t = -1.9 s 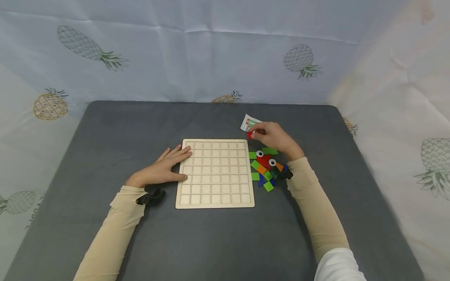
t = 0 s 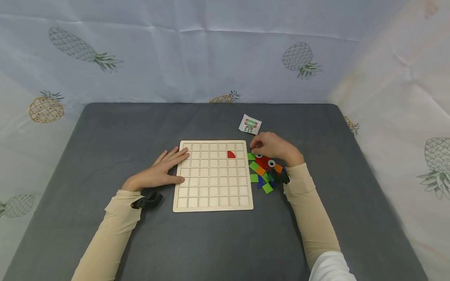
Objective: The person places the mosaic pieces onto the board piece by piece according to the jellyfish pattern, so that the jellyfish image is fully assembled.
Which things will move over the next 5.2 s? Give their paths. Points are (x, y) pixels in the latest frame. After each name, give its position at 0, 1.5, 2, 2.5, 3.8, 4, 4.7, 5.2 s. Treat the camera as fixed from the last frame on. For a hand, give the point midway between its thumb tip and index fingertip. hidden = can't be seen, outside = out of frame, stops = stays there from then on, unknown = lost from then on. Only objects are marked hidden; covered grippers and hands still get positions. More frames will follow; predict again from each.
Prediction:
green square tile: (251, 157) (232, 135) (223, 152) stops
green square tile: (266, 152) (266, 152) (266, 152) (266, 152) (266, 152) (266, 152) (262, 144) (251, 133)
right hand: (252, 150) (233, 134) (221, 149) (220, 151) (259, 145) (267, 147) (264, 143) (256, 135)

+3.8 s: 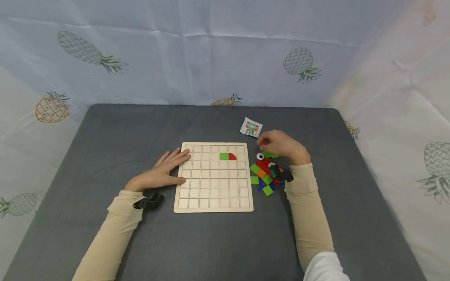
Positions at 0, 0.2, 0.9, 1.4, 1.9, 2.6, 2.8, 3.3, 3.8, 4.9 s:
green square tile: (267, 155) (267, 155) (263, 146) (252, 136) (227, 140) (215, 156) stops
right hand: (260, 147) (267, 150) (265, 146) (257, 137) (229, 139) (214, 152) (213, 154) (212, 152) (230, 133) (275, 150)

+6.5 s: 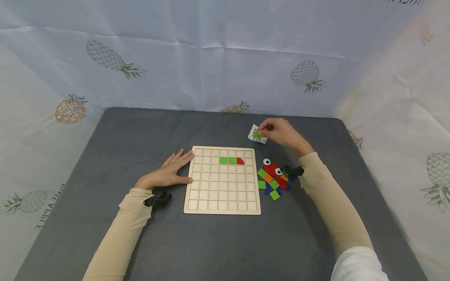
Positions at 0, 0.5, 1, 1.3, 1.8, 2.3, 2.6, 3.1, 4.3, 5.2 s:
green square tile: (257, 134) (238, 131) (217, 145) (215, 153) (215, 159) stops
right hand: (260, 132) (239, 129) (217, 144) (214, 152) (213, 157) (213, 159) (212, 155) (242, 142) (274, 161) (275, 166)

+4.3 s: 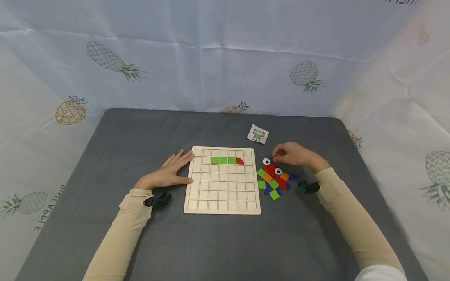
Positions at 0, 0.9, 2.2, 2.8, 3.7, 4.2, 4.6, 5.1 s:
red quarter-circle tile: (273, 167) (275, 165) (238, 136) (214, 142) (205, 158) stops
right hand: (274, 160) (274, 165) (239, 134) (215, 142) (204, 155) (205, 159) (205, 158) (220, 144)

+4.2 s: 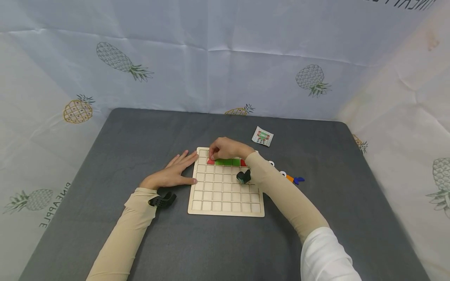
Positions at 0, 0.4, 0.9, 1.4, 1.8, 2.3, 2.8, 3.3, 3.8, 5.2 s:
orange square tile: (290, 179) (290, 179) (290, 179) (290, 179) (290, 179) (290, 179) (290, 179) (290, 178) (290, 177) (254, 159)
right hand: (210, 160) (210, 159) (225, 146) (257, 143) (273, 146) (283, 159) (289, 173) (289, 178) (288, 179) (257, 160)

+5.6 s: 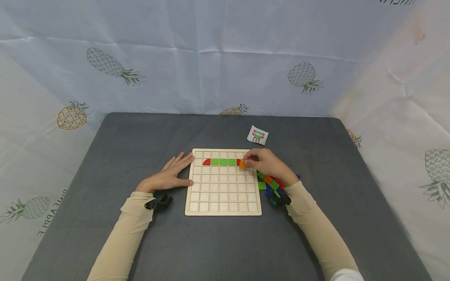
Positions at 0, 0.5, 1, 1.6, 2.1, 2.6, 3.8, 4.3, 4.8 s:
red mosaic tile: (266, 170) (266, 170) (266, 170) (266, 170) (266, 170) (269, 169) (249, 171) (252, 169) (250, 160)
right hand: (244, 163) (242, 169) (241, 170) (256, 163) (266, 168) (271, 172) (249, 171) (250, 168) (247, 159)

